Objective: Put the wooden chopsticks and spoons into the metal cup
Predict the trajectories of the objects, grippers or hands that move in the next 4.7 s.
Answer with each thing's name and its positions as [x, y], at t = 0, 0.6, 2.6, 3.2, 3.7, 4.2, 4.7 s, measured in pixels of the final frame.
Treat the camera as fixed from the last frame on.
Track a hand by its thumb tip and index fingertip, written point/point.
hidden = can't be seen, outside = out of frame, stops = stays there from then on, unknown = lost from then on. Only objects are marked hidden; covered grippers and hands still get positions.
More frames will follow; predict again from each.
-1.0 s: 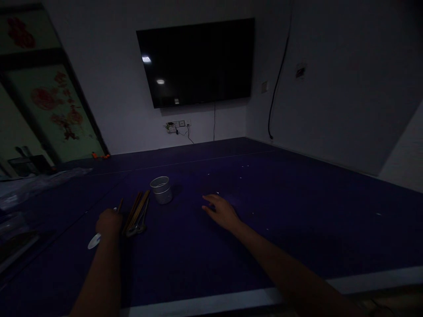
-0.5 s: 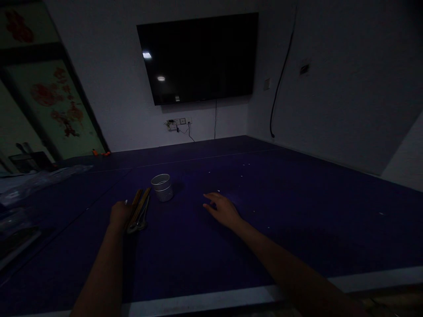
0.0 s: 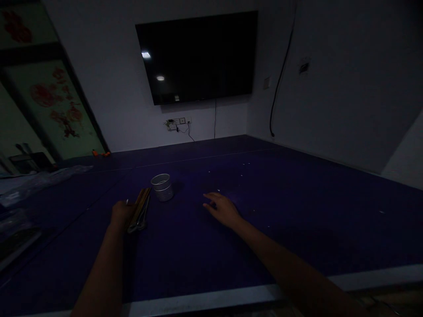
white soup spoon: [105, 233] [105, 233] [129, 218] [137, 208] [137, 210] [142, 210] [139, 213]
left hand: [137, 208]/[136, 210] [142, 206]/[136, 210] [124, 194]/[127, 197] [138, 194]/[137, 190] [140, 195]/[140, 191] [142, 202]/[144, 197] [140, 200]/[141, 196]

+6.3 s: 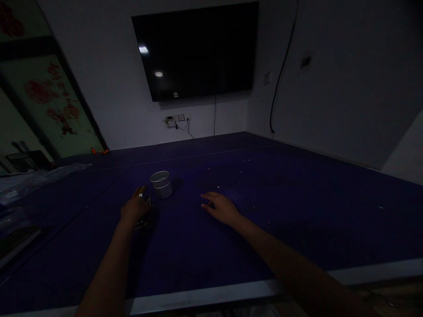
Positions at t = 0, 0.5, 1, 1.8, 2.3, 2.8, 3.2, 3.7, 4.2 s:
bundle of wooden chopsticks: [136, 196] [136, 196] [136, 196] [136, 196] [136, 196] [135, 201] [134, 202] [134, 203] [129, 208]
white soup spoon: [140, 199] [141, 199] [143, 199] [146, 199] [146, 198] [138, 210] stops

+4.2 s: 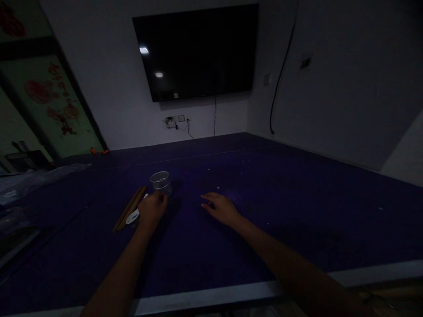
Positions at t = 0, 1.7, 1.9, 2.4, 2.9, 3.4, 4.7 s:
left hand: [164, 195]/[161, 198] [138, 205]/[134, 205] [138, 205]/[134, 205] unknown

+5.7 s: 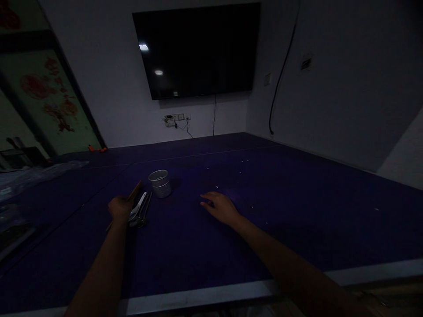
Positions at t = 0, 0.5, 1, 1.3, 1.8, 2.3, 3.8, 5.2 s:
bundle of wooden chopsticks: [129, 200] [130, 201] [130, 201] [130, 200] [129, 202] [123, 200] [204, 204] [205, 207]
left hand: [136, 198]/[131, 203] [137, 196]/[133, 206] [136, 199]/[133, 205] [137, 198]/[132, 204] [134, 203]/[131, 203] [131, 198]/[127, 201] [207, 199]/[206, 197] [198, 202]/[204, 199]
right hand: [202, 203]/[199, 198] [202, 203]/[199, 197] [202, 204]/[199, 198] [202, 203]/[198, 197] [201, 204]/[198, 198] [201, 204]/[199, 198] [203, 202]/[198, 203] [207, 204]/[204, 207]

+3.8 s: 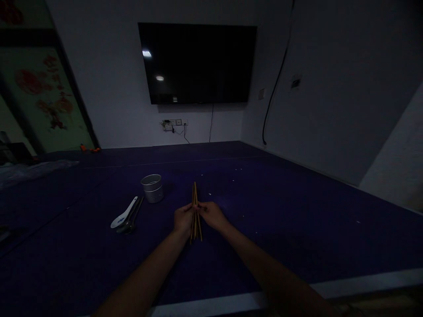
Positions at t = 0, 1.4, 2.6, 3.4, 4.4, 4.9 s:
left hand: [199, 206]/[198, 203] [190, 209]/[196, 206] [193, 209]/[194, 210] stops

